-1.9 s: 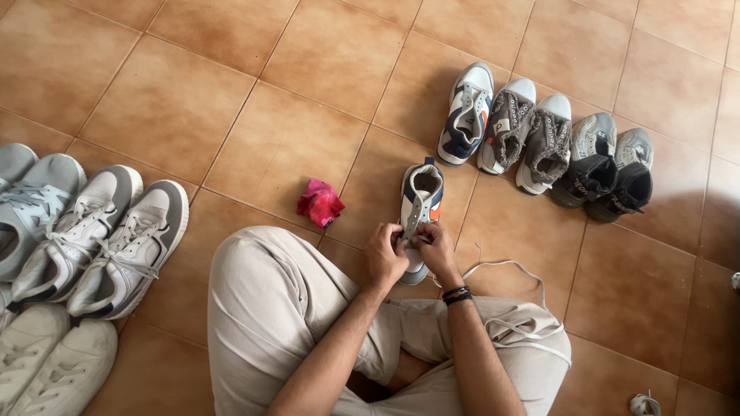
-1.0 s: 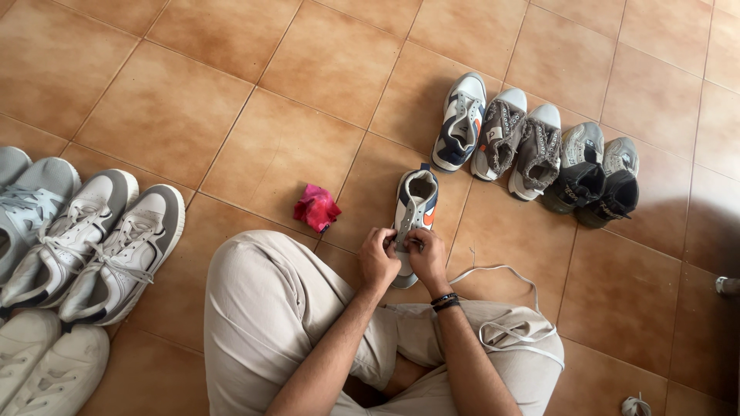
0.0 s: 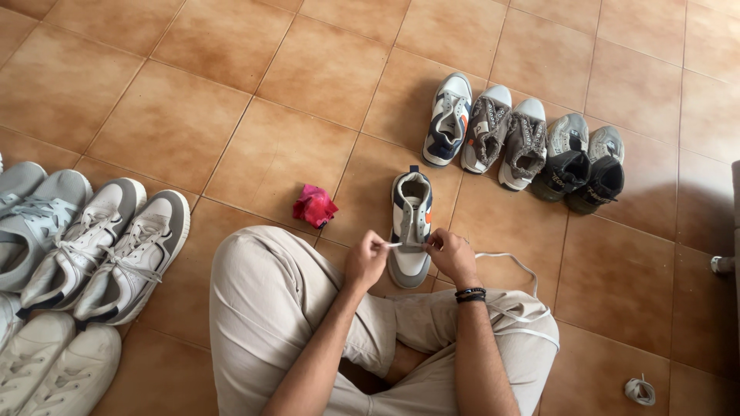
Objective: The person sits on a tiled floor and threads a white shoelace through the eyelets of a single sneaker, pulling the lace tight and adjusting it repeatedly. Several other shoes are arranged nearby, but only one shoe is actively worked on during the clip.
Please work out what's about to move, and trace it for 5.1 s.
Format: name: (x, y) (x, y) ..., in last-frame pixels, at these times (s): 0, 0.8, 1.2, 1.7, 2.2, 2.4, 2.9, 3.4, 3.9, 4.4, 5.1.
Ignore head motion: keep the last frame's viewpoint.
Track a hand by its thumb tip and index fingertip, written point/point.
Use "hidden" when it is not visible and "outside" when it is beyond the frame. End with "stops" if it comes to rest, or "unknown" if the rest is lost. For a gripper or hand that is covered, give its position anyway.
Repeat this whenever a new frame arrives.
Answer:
white sneaker with navy and orange accents: (410, 226) (403, 240) (402, 243) (396, 242) (401, 243) (399, 243) (404, 267) stops
white shoelace: (509, 277) (515, 272) (500, 309) (395, 260) (397, 265) (388, 267) (397, 285) (426, 330) (439, 364) outside (533, 396)
left hand: (387, 243)/(381, 244) (391, 259)/(384, 257) (379, 272)/(375, 271) (388, 259)/(378, 249) (385, 271)/(375, 271) (376, 286)/(365, 287) (376, 317)/(370, 316) (416, 354)/(405, 352) (455, 407)/(456, 394) (498, 397)/(512, 374) (505, 370)/(517, 373)
right hand: (424, 246)/(431, 243) (407, 255)/(422, 257) (404, 259)/(418, 260) (407, 258)/(417, 268) (404, 260)/(410, 262) (404, 260)/(409, 263) (416, 272)/(418, 275) (446, 315)/(444, 321) (479, 354)/(472, 358) outside (597, 410)/(572, 402)

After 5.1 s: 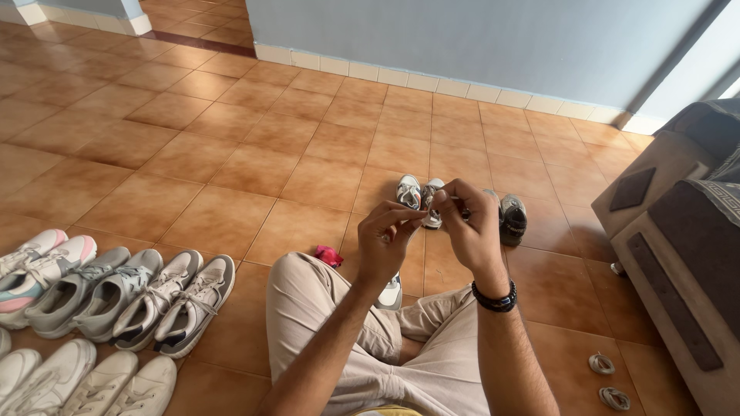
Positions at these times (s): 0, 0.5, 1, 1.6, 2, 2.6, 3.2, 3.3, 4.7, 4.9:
white sneaker with navy and orange accents: (391, 290) (391, 290) (391, 290) (377, 271) (381, 266) (378, 264) (378, 266) (378, 266) (387, 265) (387, 265)
white shoelace: (428, 214) (368, 268) (354, 262) (360, 281) (340, 279) (343, 281) (343, 285) (342, 284) (379, 280) (389, 278)
left hand: (421, 219)/(422, 212) (295, 175)/(281, 161) (366, 233)/(366, 236) (369, 255)/(368, 254) (380, 280)/(380, 277) (381, 281)/(381, 279) (383, 288)/(384, 284) (383, 287)/(384, 284) (367, 280)/(366, 280) (377, 278)/(377, 276)
right hand: (437, 191)/(439, 206) (466, 184)/(460, 197) (395, 234)/(397, 242) (384, 276)/(392, 266) (389, 277)/(394, 261) (392, 278)/(394, 263) (389, 278)/(392, 267) (391, 285)/(396, 280) (412, 273)/(417, 276) (434, 274)/(440, 276)

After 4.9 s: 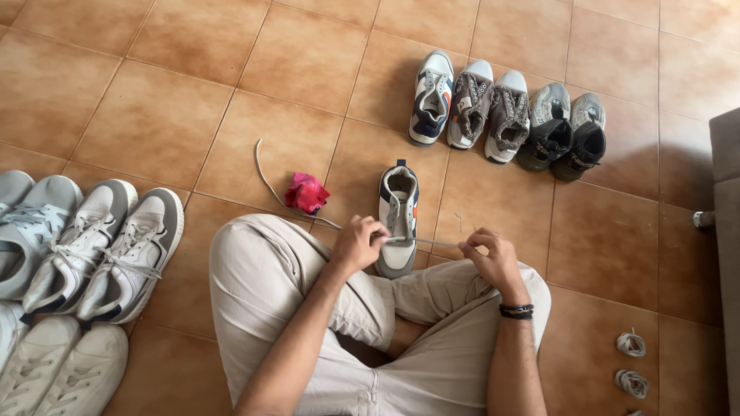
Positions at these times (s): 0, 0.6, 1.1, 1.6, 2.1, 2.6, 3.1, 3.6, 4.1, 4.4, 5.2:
white sneaker with navy and orange accents: (398, 220) (398, 220) (398, 220) (401, 221) (401, 220) (404, 218) (415, 233) stops
white shoelace: (399, 239) (404, 241) (400, 242) (400, 242) (403, 240) (402, 240) (405, 242) (456, 280) (537, 315) (539, 304) (418, 238)
left hand: (384, 236)/(384, 234) (399, 238)/(401, 232) (395, 238)/(383, 233) (389, 235)/(381, 234) (394, 233)/(383, 229) (391, 235)/(384, 235) (390, 241)/(386, 245) (449, 290)/(437, 292) (538, 316)/(529, 309) (552, 331)/(559, 312) (345, 207)/(346, 203)
right hand: (461, 245)/(468, 246) (420, 240)/(426, 244) (420, 234)/(427, 231) (412, 238)/(419, 234) (412, 235)/(423, 234) (408, 232)/(421, 225) (438, 243)/(438, 245) (482, 269)/(484, 275) (563, 314)/(535, 312) (549, 295)/(545, 285) (489, 229)/(495, 219)

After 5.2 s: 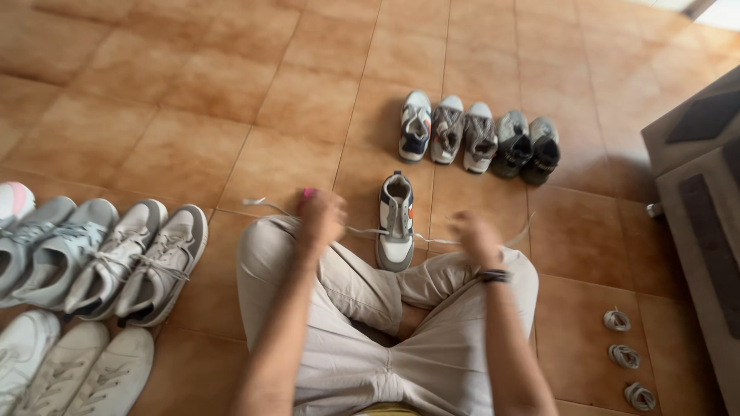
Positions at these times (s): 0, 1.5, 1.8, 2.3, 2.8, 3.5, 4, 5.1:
white shoelace: (399, 236) (397, 235) (415, 222) (462, 205) (478, 189) (495, 178) (494, 186) (486, 191)
left hand: (336, 212)/(336, 209) (383, 230)/(378, 232) (396, 218)/(391, 221) (462, 189)/(455, 193) (479, 188)/(477, 183) (490, 183)/(490, 164) (490, 185)/(484, 166) (487, 189)/(473, 175)
right hand: (457, 225)/(461, 217) (419, 233)/(423, 237) (437, 224)/(437, 228) (488, 194)/(485, 203) (492, 183)/(489, 186) (500, 180)/(506, 172) (500, 184)/(520, 180) (491, 186)/(500, 181)

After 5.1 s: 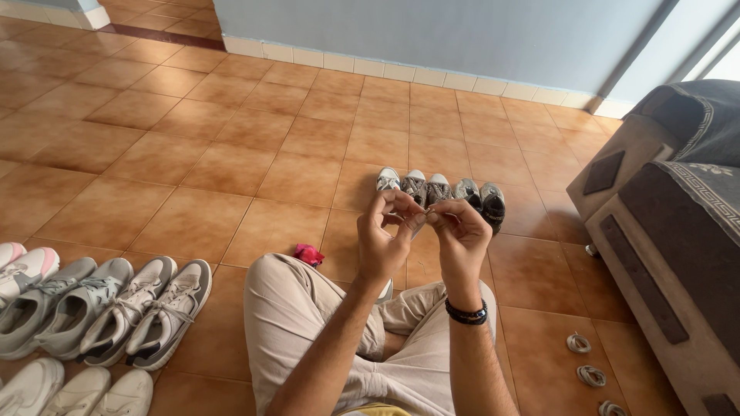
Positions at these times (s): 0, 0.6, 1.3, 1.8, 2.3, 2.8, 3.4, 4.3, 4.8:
white sneaker with navy and orange accents: (386, 289) (386, 289) (386, 289) (378, 265) (374, 259) (375, 259) (377, 261) (379, 267) (375, 255)
white shoelace: (425, 215) (419, 213) (391, 270) (383, 275) (379, 269) (375, 274) (377, 275) (394, 273) (381, 269)
left hand: (424, 212)/(413, 203) (416, 210)/(398, 202) (339, 233)/(335, 231) (376, 281)/(365, 266) (374, 273)/(365, 270) (371, 274)/(367, 272) (370, 270)/(368, 269) (369, 271)/(361, 266) (363, 258)/(357, 259)
right hand: (430, 213)/(435, 208) (427, 209)/(434, 202) (504, 236)/(500, 224) (387, 269)/(386, 265) (380, 266)/(379, 264) (378, 269)/(378, 266) (378, 275)/(379, 274) (420, 266)/(419, 275) (395, 278)/(399, 275)

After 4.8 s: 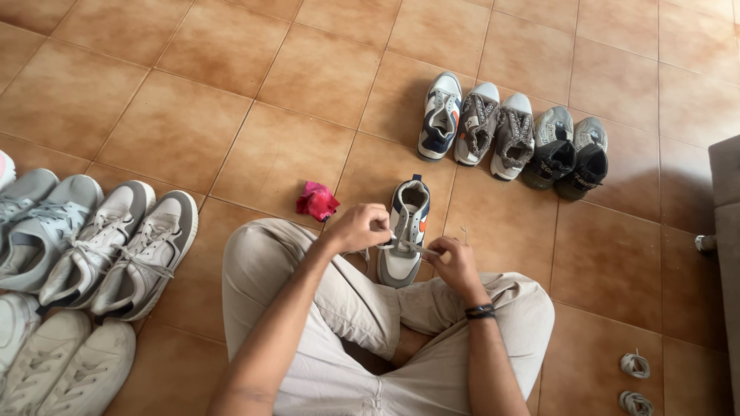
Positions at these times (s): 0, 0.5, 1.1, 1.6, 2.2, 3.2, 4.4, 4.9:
white sneaker with navy and orange accents: (405, 231) (400, 229) (402, 230) (402, 224) (402, 230) (385, 274) (410, 234) (411, 226)
white shoelace: (409, 245) (361, 211) (350, 205) (353, 207) (392, 238) (378, 255) (402, 232) (367, 221)
left hand: (388, 234)/(380, 232) (311, 179)/(301, 168) (392, 238)/(386, 235) (392, 232)/(386, 231) (388, 223)/(383, 220) (385, 235)/(384, 241) (403, 232)/(405, 229) (405, 237)/(406, 233)
right hand: (425, 255)/(430, 251) (408, 250)/(404, 239) (414, 247)/(407, 241) (397, 240)/(400, 228) (415, 242)/(414, 233) (390, 240)/(391, 239) (423, 238)/(435, 222) (421, 235)/(430, 215)

